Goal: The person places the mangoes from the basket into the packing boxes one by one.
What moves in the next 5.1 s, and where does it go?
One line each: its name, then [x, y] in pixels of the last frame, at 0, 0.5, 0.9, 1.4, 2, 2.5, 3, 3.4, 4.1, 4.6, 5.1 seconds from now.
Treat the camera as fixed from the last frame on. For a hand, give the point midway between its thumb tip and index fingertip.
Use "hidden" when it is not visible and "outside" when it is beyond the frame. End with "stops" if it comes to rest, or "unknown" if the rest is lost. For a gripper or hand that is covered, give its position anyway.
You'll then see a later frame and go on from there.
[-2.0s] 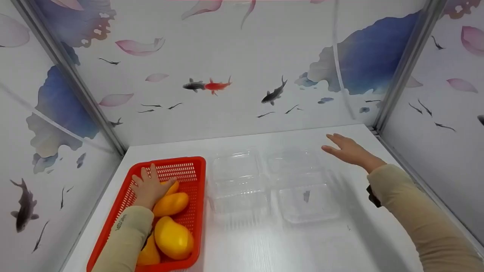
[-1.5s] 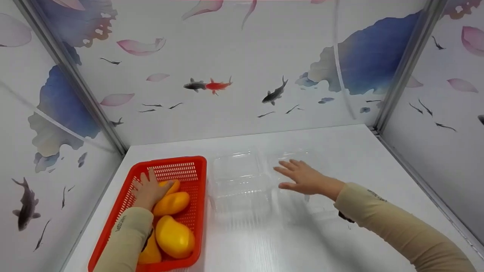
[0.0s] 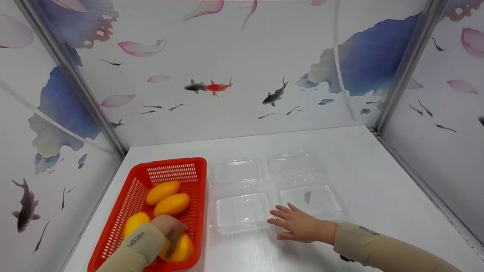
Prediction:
large yellow mango: [175, 245] [176, 243] [175, 232] [172, 219] [183, 197] [216, 188] [243, 195] [252, 204] stops
left hand: [179, 225] [187, 240] [187, 234] [186, 220] [201, 190] [228, 179] [254, 185] [262, 194] [259, 194] [258, 195] [252, 180]

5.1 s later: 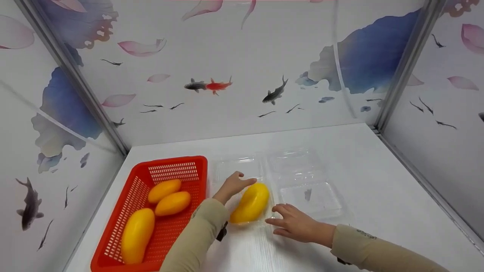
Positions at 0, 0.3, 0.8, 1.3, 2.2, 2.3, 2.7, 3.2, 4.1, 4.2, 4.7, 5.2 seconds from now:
small orange mango: [173, 203] [173, 203] [173, 203] [173, 204] [174, 208] [174, 209] [174, 199] [182, 187] [218, 182] [222, 183] [230, 196] [229, 202]
left hand: [253, 178] [230, 159] [189, 181] [183, 197] unknown

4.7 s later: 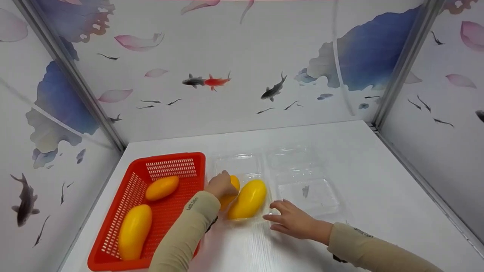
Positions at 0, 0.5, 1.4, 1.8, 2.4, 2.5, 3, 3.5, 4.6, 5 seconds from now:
small orange mango: [228, 193] [227, 198] [230, 203] [245, 212] stops
clear plastic clamshell box: [238, 188] [238, 188] [244, 190] [251, 193] [257, 196] [257, 196] [258, 190] [259, 195] [263, 208] [263, 210]
left hand: [236, 185] [231, 190] [232, 186] [227, 173] [228, 177] [227, 177] [226, 164] [222, 155] [258, 196] [260, 206]
right hand: [270, 223] [270, 223] [279, 223] [291, 228] [300, 234] [300, 233] [300, 233] [300, 233] [310, 223] [304, 220]

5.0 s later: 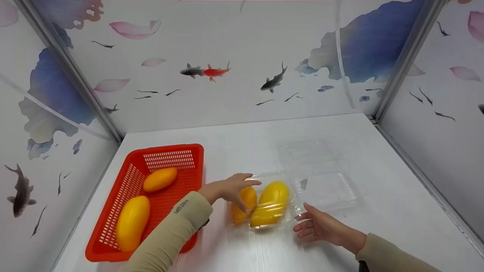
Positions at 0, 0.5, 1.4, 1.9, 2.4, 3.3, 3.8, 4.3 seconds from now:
large yellow mango: [271, 204] [271, 204] [271, 204] [271, 204] [271, 204] [271, 204] [275, 200] [259, 174]
small orange mango: [244, 206] [244, 206] [244, 206] [244, 206] [244, 206] [244, 206] [243, 203] [233, 177]
clear plastic clamshell box: [262, 202] [263, 202] [262, 203] [261, 202] [262, 202] [261, 202] [261, 200] [248, 174]
left hand: [258, 198] [257, 198] [231, 211] [235, 224] [235, 224] [248, 209] [279, 224] [267, 194]
right hand: [302, 212] [297, 220] [297, 221] [296, 221] [297, 221] [316, 227] [344, 169] [352, 160]

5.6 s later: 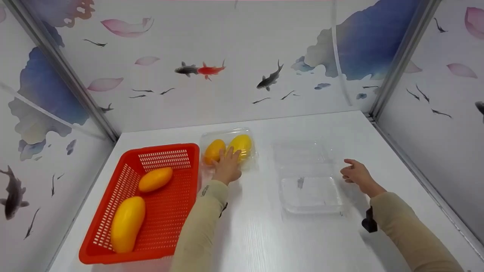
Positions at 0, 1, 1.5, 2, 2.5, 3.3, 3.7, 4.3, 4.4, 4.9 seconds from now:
clear plastic clamshell box: [308, 177] [300, 181] [293, 177] [276, 183] [259, 189] [240, 188] stops
left hand: [243, 160] [227, 153] [207, 149] [190, 153] [184, 157] [221, 184] [229, 191] [228, 191] [228, 190] [208, 164]
right hand: [344, 167] [333, 167] [326, 168] [310, 173] [293, 176] [274, 176] [271, 176] [271, 187] stops

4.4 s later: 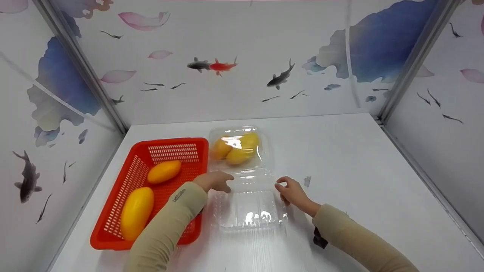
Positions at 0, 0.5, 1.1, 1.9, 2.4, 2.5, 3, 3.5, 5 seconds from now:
small orange mango: [164, 172] [164, 172] [165, 171] [171, 178] [173, 174] [175, 172] [184, 157] [211, 157] [262, 202]
left hand: [236, 185] [217, 158] [174, 163] [182, 175] [183, 171] [185, 168] [194, 155] [221, 156] [272, 201]

